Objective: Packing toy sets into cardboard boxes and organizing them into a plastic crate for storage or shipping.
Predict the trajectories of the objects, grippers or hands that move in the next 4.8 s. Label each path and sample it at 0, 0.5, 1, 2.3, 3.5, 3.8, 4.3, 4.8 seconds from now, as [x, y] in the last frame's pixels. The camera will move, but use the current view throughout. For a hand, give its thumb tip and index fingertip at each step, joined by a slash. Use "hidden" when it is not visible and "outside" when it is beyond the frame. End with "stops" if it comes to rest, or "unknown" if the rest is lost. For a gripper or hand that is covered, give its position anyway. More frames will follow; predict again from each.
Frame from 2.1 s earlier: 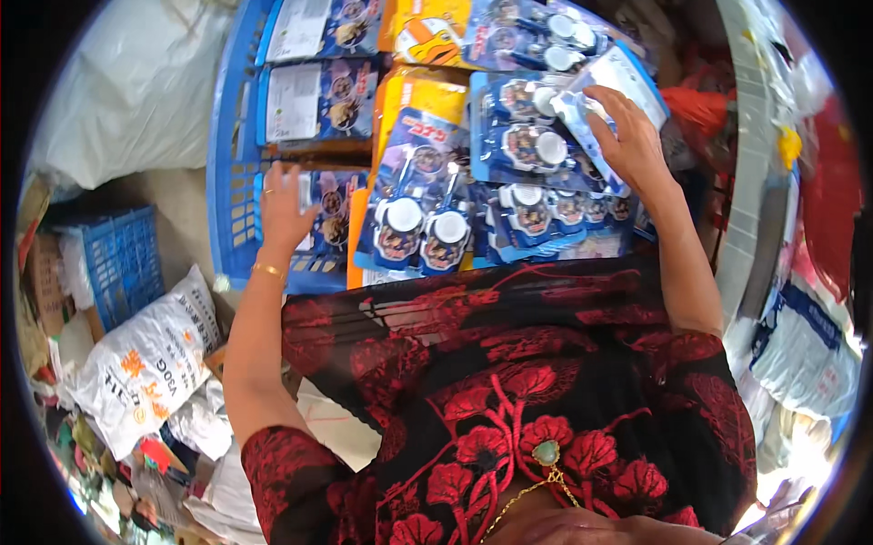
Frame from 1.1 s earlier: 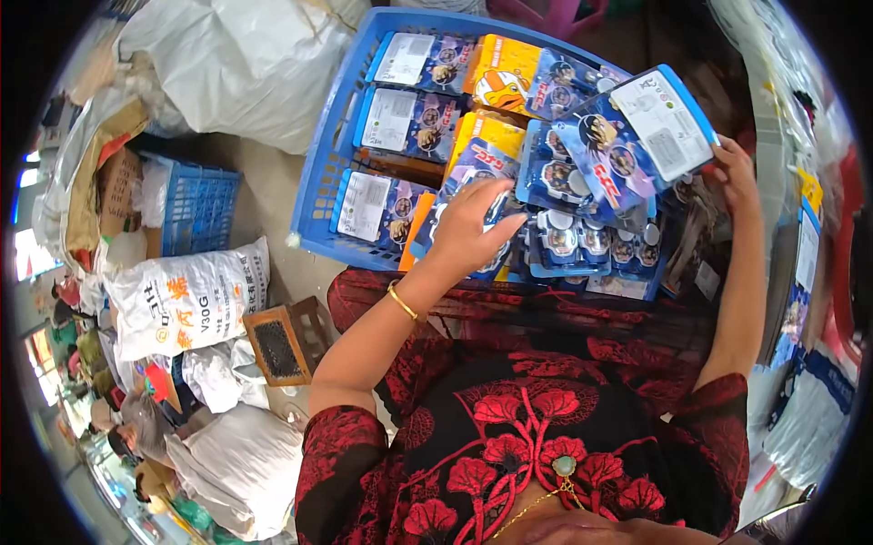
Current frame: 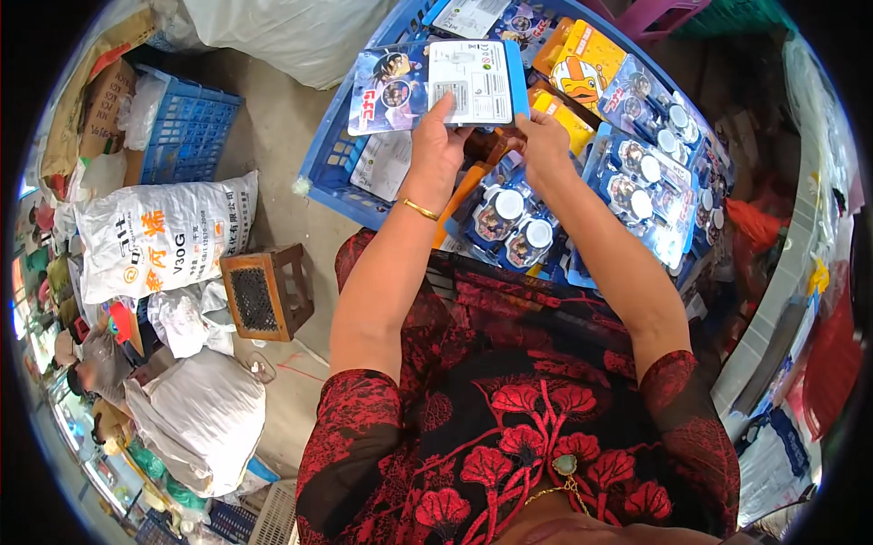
blue Conan toy blister pack: [436, 86] [462, 78] [413, 68] [462, 84] [455, 86] stops
blue Conan toy blister pack: [638, 191] [638, 191] [638, 191] [640, 193] [730, 236] [705, 206] [616, 166] [626, 147]
left hand: [448, 94]/[447, 83] [400, 76]/[438, 88] [362, 71]/[378, 62] [470, 90]/[468, 106] [699, 275]/[705, 228] [683, 229]/[681, 159] [561, 125]/[542, 100] [551, 117]/[542, 110]
right hand: [518, 111]/[512, 111] [537, 74]/[535, 74] [504, 55]/[490, 61] [665, 178]/[673, 156] [803, 194]/[772, 176] [795, 157]/[764, 140] [684, 161]/[679, 154] [704, 155]/[672, 146]

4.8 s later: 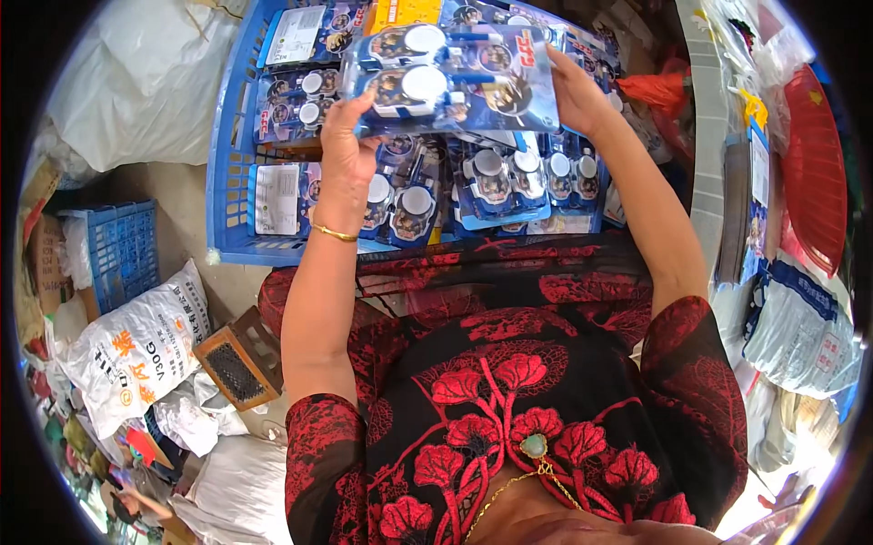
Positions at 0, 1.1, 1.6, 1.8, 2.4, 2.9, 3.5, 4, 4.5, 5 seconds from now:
blue Conan toy blister pack: [453, 79] [285, 106] [295, 102] [305, 100] [304, 91] [296, 100] stops
blue Conan toy blister pack: [498, 139] [498, 139] [435, 77] [436, 77] [457, 94] [442, 98] [300, 125] [259, 172] [294, 189] [290, 196]
left hand: [365, 94]/[361, 91] [240, 103]/[263, 86] [283, 112]/[276, 107] [299, 111]/[290, 116] [308, 121]/[298, 134] [380, 135]/[368, 125] [259, 145]/[274, 116] [268, 182]/[264, 183] [311, 196]/[290, 211] [321, 188]/[304, 190]
right hand: [550, 45]/[516, 55] [374, 118]/[336, 117] [427, 149]/[390, 141] [427, 150]/[397, 141] [501, 50]/[516, 32] [506, 41]/[506, 44] [354, 128]/[338, 184] [395, 129]/[388, 137] [429, 150]/[421, 152] [413, 117]/[421, 101]

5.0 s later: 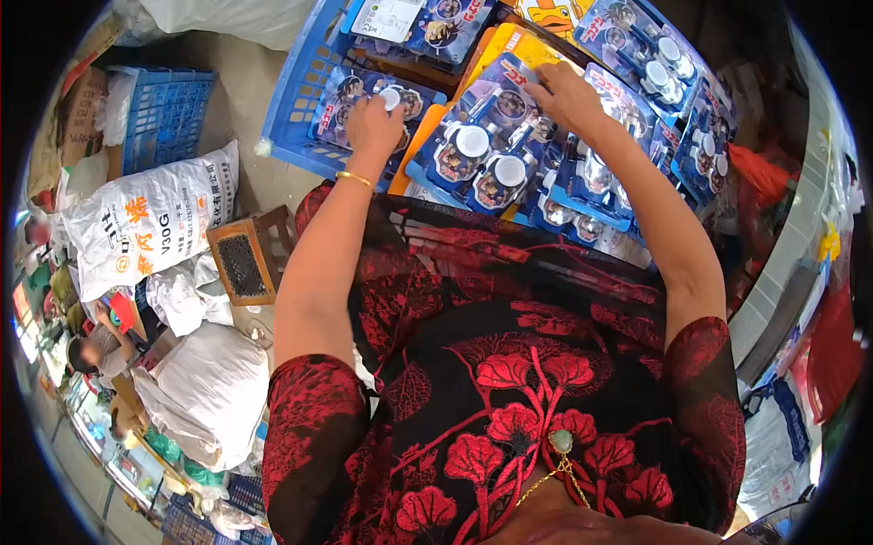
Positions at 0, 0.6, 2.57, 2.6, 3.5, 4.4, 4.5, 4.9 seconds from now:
blue Conan toy blister pack: [494, 139] [510, 153] [367, 131] [371, 126] [371, 116] stops
blue Conan toy blister pack: [607, 153] [607, 153] [607, 153] [607, 153] [631, 151] outside outside outside
left hand: [408, 115]/[389, 110] [498, 184]/[460, 143] [375, 138]/[379, 79] [377, 135]/[381, 75] [610, 185]/[592, 139] [352, 67]/[376, 61] [356, 65]/[378, 57] [364, 65]/[382, 61]
right hand: [535, 85]/[546, 72] [534, 89]/[537, 83] [499, 76]/[491, 55] [542, 77]/[535, 56] [632, 188]/[647, 169] outside outside outside

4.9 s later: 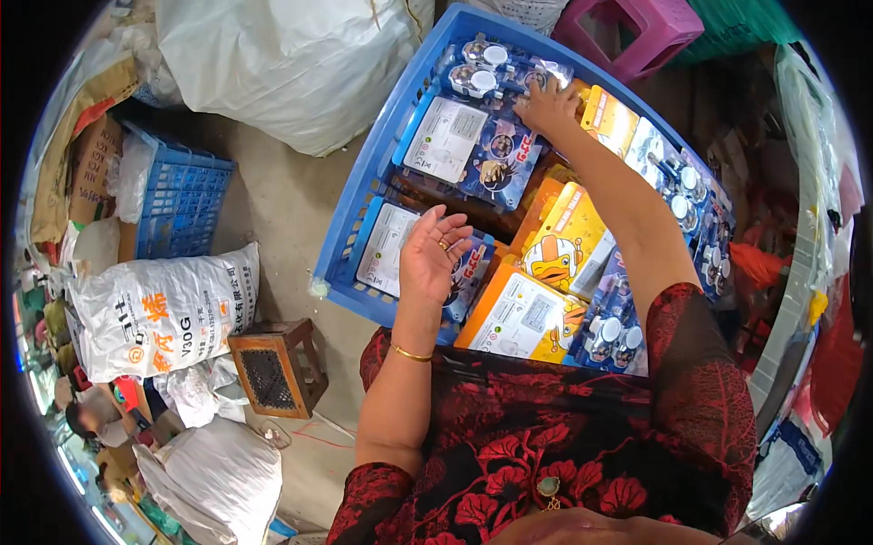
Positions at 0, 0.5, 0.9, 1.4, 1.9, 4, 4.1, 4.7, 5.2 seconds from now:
blue Conan toy blister pack: [668, 177] [668, 177] [667, 182] [665, 183] [692, 164] [486, 131] [488, 130] [508, 71] [519, 73]
left hand: [429, 214]/[442, 207] [427, 218]/[444, 208] [429, 214]/[446, 208] [437, 215]/[449, 210] [443, 213]/[454, 209] [453, 213]/[460, 207] stops
right hand: [519, 104]/[538, 80] [510, 115]/[519, 86] [675, 232]/[698, 208] [667, 234]/[682, 202] [715, 202]/[721, 174] [499, 157]/[470, 131] [499, 157]/[470, 130] [514, 86]/[503, 64] [492, 104]/[487, 65]

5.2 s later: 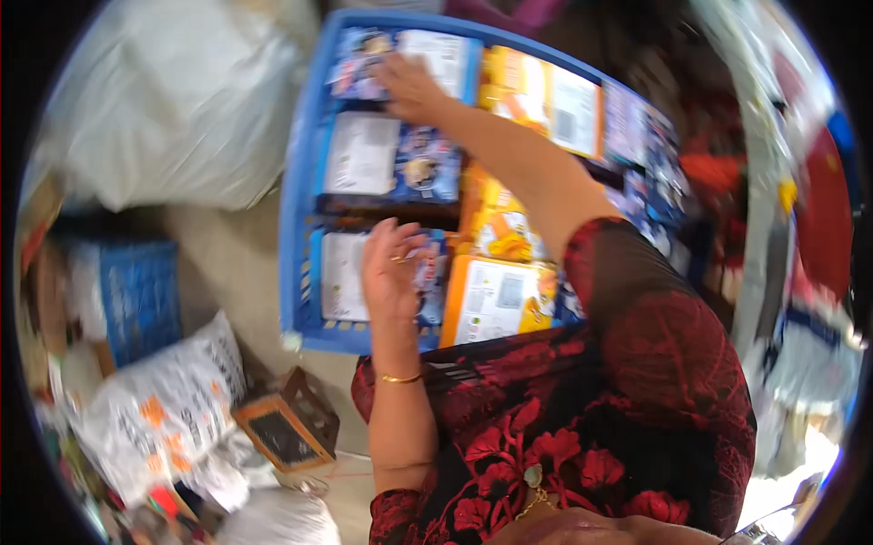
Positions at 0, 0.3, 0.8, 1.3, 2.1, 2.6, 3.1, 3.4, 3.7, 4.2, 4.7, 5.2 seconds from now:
blue Conan toy blister pack: [662, 166] [662, 166] [659, 158] [679, 166] [380, 135] [391, 148] [371, 147] stops
blue Conan toy blister pack: [655, 237] [655, 237] [655, 237] [655, 237] [655, 237] [655, 237] [639, 234] [632, 221] [621, 218] [661, 196] [488, 281] [422, 212]
left hand: [388, 231]/[392, 220] [362, 243]/[373, 227] [370, 240]/[380, 226] [380, 229]/[388, 222] [376, 228]/[383, 220] [380, 227]/[390, 217] [362, 229]/[378, 218] [362, 229]/[378, 220] [368, 227]/[380, 218] [422, 228]/[433, 219] [421, 278]/[436, 225] [399, 236]/[396, 216]
right hand: [389, 106]/[371, 69] [459, 146]/[447, 112] [629, 183]/[658, 162] [689, 198]/[695, 175] [460, 163]/[438, 132] [423, 173]/[406, 145] [628, 199]/[632, 185] [636, 244]/[643, 253] [629, 248]/[635, 251] [691, 229]/[691, 218] [543, 210]/[532, 208] [501, 192]/[487, 165]

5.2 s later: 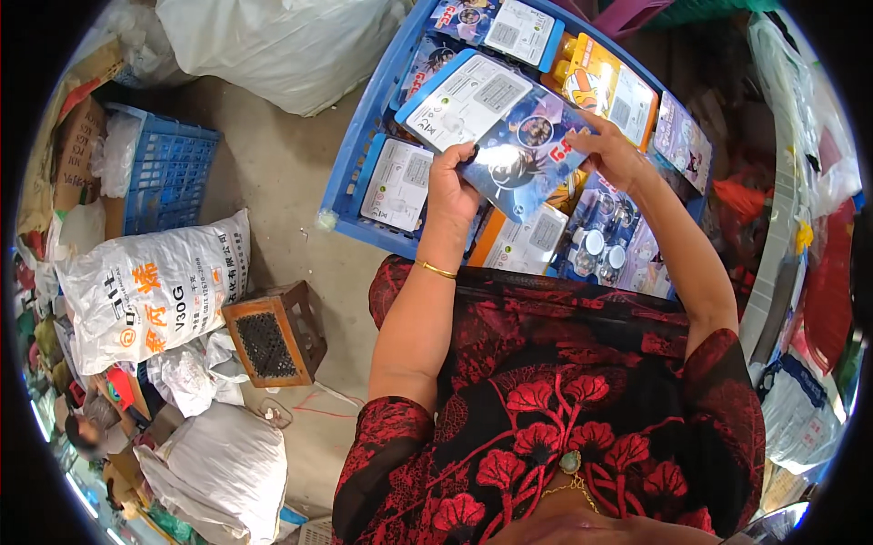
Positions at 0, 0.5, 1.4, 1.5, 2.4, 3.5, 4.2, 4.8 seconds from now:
blue Conan toy blister pack: [494, 132] [483, 85] stops
blue Conan toy blister pack: [600, 232] [600, 232] [600, 232] [594, 229] [575, 226] [450, 132] [431, 116] [430, 117]
left hand: [467, 146]/[468, 131] [456, 135]/[448, 131] [448, 133]/[457, 136] [445, 137]/[455, 141] [504, 206]/[489, 196] [382, 171]/[356, 174] [445, 172]/[418, 158] [440, 163]/[471, 180]
right hand: [567, 134]/[558, 116] [535, 57]/[544, 33] [587, 166]/[593, 130] [614, 207]/[630, 198] [603, 237]/[606, 242] [481, 135]/[481, 142] [454, 174]/[451, 159] [458, 123]/[460, 134]

